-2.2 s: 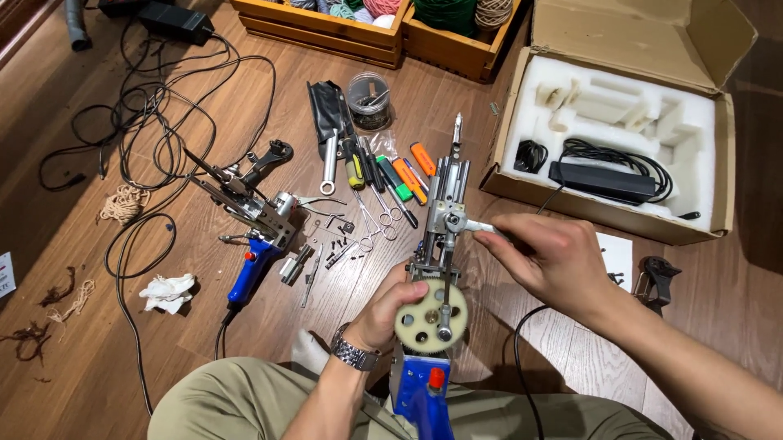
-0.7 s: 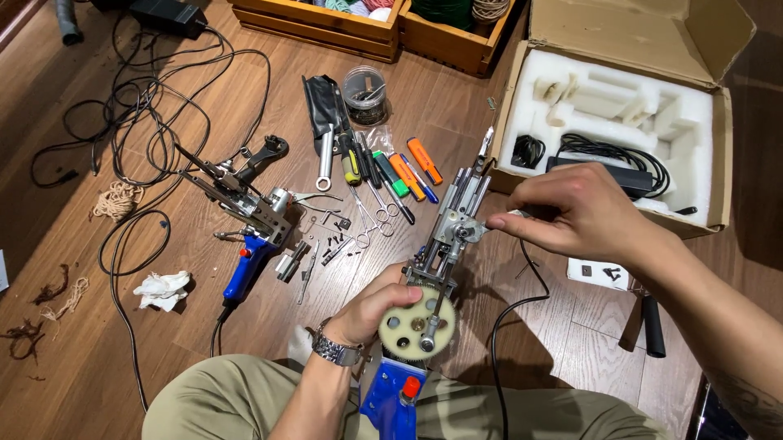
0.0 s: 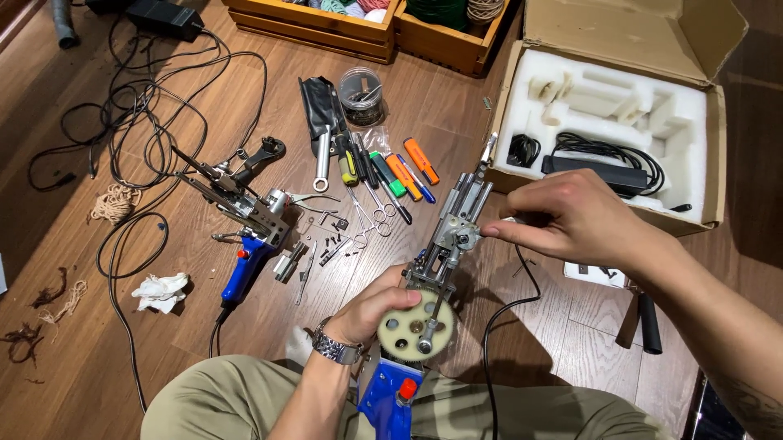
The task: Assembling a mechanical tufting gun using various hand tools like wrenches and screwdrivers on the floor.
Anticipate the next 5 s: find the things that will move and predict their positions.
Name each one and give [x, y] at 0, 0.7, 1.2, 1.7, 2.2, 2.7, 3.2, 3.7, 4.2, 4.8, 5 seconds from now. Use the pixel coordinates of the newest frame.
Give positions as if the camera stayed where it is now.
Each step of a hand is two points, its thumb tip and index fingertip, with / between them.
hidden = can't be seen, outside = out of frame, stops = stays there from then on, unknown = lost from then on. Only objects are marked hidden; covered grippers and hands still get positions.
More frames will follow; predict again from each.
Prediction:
blue-handled tufting gun with cream gear wheel: [417, 315] [420, 320] [419, 325] [424, 331] [400, 320] [388, 323] [391, 316] [384, 315] [377, 343] [370, 331] [371, 327]
small silver open-ended wrench: [502, 225] [515, 243] [526, 252] [529, 249] [519, 248] [512, 267] [512, 249] [508, 246] [504, 277] [492, 240] [525, 237]
metal slider block with scissor blades: [464, 216] [480, 235] [486, 247] [489, 246] [475, 233] [480, 244] [485, 232] [481, 232] [476, 292] [459, 276] [468, 258]
left hand: [417, 295]/[423, 281] [440, 307]/[446, 293] [441, 319]/[432, 264] [431, 315]/[439, 319] [413, 290]/[402, 294] [405, 293]/[394, 300] [407, 283]/[391, 290] [404, 282]/[390, 290] [403, 322]/[386, 327] [397, 302]/[382, 307] [395, 299]/[381, 303]
right hand: [488, 236]/[542, 233] [500, 251]/[529, 262] [524, 266]/[522, 272] [516, 267]/[571, 264] [517, 264]/[504, 238] [494, 272]/[506, 261] [491, 258]/[524, 250] [485, 259]/[520, 250] [487, 318]/[518, 281] [490, 269]/[485, 260] [508, 277]/[505, 259]

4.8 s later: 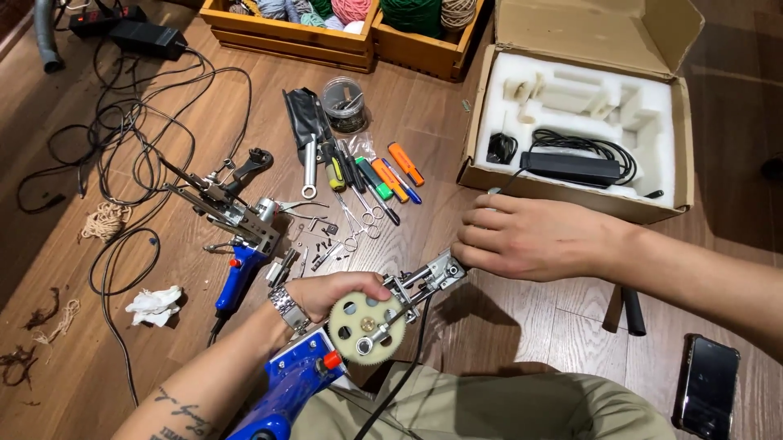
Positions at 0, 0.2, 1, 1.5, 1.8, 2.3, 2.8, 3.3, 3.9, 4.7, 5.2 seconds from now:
blue-handled tufting gun with cream gear wheel: [367, 325] [368, 322] [384, 318] [383, 315] [381, 319] [380, 329] [389, 349] [399, 321] [409, 324] stops
small silver open-ended wrench: [477, 230] [507, 226] [493, 256] [487, 257] [492, 261] [492, 261] [433, 242] [509, 243] [515, 245] [509, 252] [510, 261]
metal slider block with scissor blades: [449, 268] [457, 250] [457, 238] [448, 221] [453, 231] [464, 247] [461, 237] [457, 226] [462, 227] [448, 226] [450, 228]
left hand: [391, 296]/[378, 303] [390, 294]/[376, 298] [400, 291]/[387, 297] [390, 282]/[378, 287] [390, 289]/[378, 290] [393, 300]/[383, 300] [411, 321]/[393, 316] [417, 296]/[402, 303] [439, 310]/[421, 301] stops
right hand: [477, 257]/[472, 249] [493, 263]/[491, 248] [470, 267]/[462, 247] [484, 258]/[461, 242] [487, 261]/[463, 249] [491, 271]/[469, 263] [483, 284]/[468, 288] [464, 265]/[476, 252] [476, 256]/[473, 242] [470, 263]/[469, 235] [467, 265]/[470, 239]

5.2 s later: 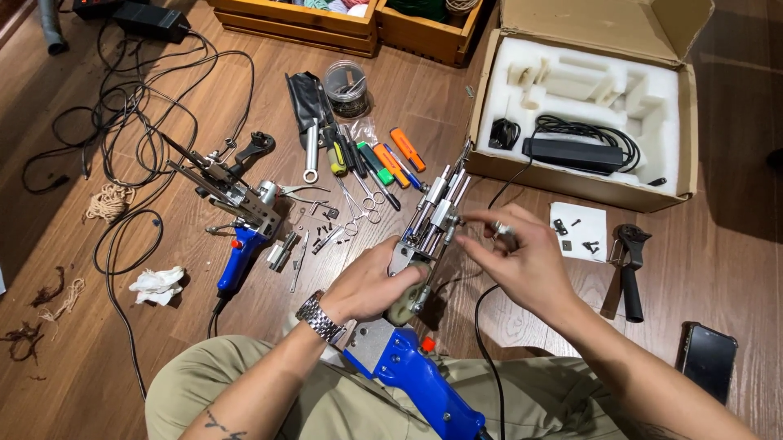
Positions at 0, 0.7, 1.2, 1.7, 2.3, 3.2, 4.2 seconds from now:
small silver open-ended wrench: [504, 240] [502, 236] [502, 240] [501, 238] [503, 236] [596, 234] [484, 232]
small metal nut: [458, 220] [457, 227] [459, 233] [459, 232] [461, 229] [579, 238] [572, 235]
left hand: [428, 282]/[415, 277] [427, 286]/[413, 281] [427, 287]/[415, 280] [419, 282]/[410, 274] [415, 277]/[405, 264] [407, 272]/[419, 264] [422, 285]/[394, 257]
right hand: [461, 244]/[465, 218] [466, 230]/[464, 224] [467, 239]/[468, 242] [465, 241]/[468, 233] [465, 231]/[464, 227] [581, 242]/[582, 240] [436, 218]/[456, 217]

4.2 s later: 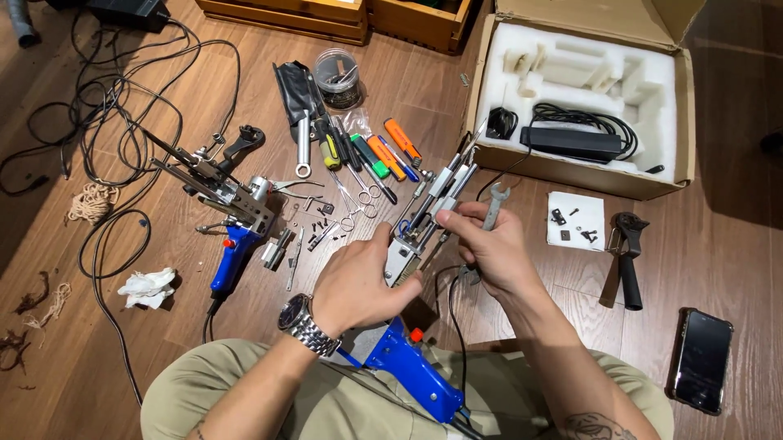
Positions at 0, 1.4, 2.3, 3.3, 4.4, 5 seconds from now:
small silver open-ended wrench: [487, 226] [504, 212] [507, 204] [511, 218] [510, 179] [540, 141]
metal slider block with scissor blades: [450, 196] [467, 181] [466, 178] [449, 149] [453, 147] [499, 99]
left hand: [426, 284]/[394, 254] [419, 242]/[400, 248] [425, 247]/[400, 259] [407, 236]/[390, 252] [412, 241]/[395, 252] [412, 251]/[395, 258]
right hand: [437, 213]/[458, 212] [458, 193]/[475, 196] [466, 186]/[471, 189] [470, 206]/[473, 209] [470, 164]/[463, 172] [492, 119]/[495, 124]

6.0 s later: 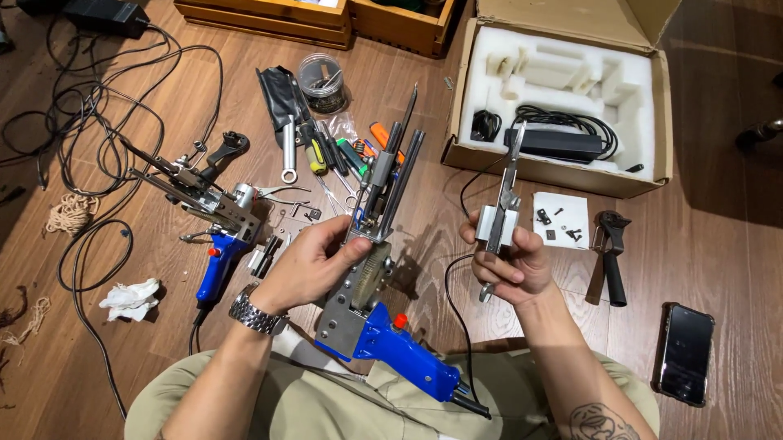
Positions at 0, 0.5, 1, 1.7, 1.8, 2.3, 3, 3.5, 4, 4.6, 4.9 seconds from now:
blue-handled tufting gun with cream gear wheel: [365, 281] [361, 280] [356, 277] [356, 278] [356, 278] [354, 277] [350, 276] [348, 271] [346, 270] [368, 261] [386, 254]
small silver open-ended wrench: [497, 251] [495, 255] [490, 255] [488, 247] [488, 244] [491, 242] [464, 229] [473, 228] [496, 229] [538, 238] [441, 256]
metal slider block with scissor blades: [503, 208] [502, 211] [491, 214] [478, 209] [477, 208] [475, 202] [456, 223] [455, 228] [458, 232] [458, 220] [458, 220]
left hand: [361, 241]/[357, 251] [361, 234]/[360, 244] [353, 232]/[354, 247] [349, 233]/[346, 250] [348, 232]/[347, 251] [347, 233]/[348, 251] [345, 235]/[351, 239] [351, 245]/[362, 233] [347, 246]/[362, 224] [352, 251]/[368, 221] [387, 235]/[403, 205]
right hand: [517, 230]/[469, 216] [515, 238]/[468, 219] [498, 242]/[460, 220] [465, 238]/[467, 216] [463, 236]/[465, 213] [464, 228]/[473, 212] [443, 238]/[455, 222] [441, 246]/[454, 223] [464, 253]/[479, 224] [509, 219]/[503, 234] [415, 270]/[410, 243]

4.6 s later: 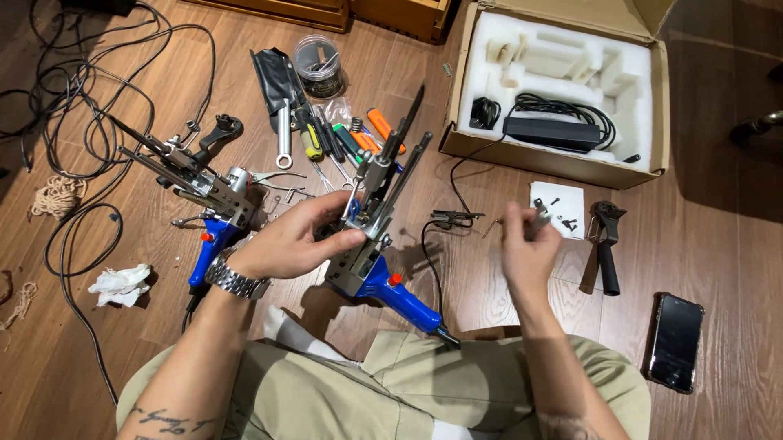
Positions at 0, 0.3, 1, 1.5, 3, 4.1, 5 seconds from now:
blue-handled tufting gun with cream gear wheel: [367, 244] [384, 238] [406, 212] [416, 203] [410, 229] [421, 239] [419, 241]
small silver open-ended wrench: [536, 225] [439, 242] [424, 259] [427, 247] [413, 309] [412, 317] [410, 318]
left hand: [351, 233]/[367, 205] [387, 218]/[403, 189] [378, 194]/[399, 177] [406, 202]/[428, 169] [416, 217]/[415, 215] [430, 226]/[433, 224] [425, 228]/[428, 225]
right hand: [508, 206]/[501, 220] [413, 256]/[408, 229] [397, 268]/[415, 274] [404, 255]/[416, 266] [375, 298]/[367, 304] [375, 303]/[390, 312] [376, 307]/[380, 316]

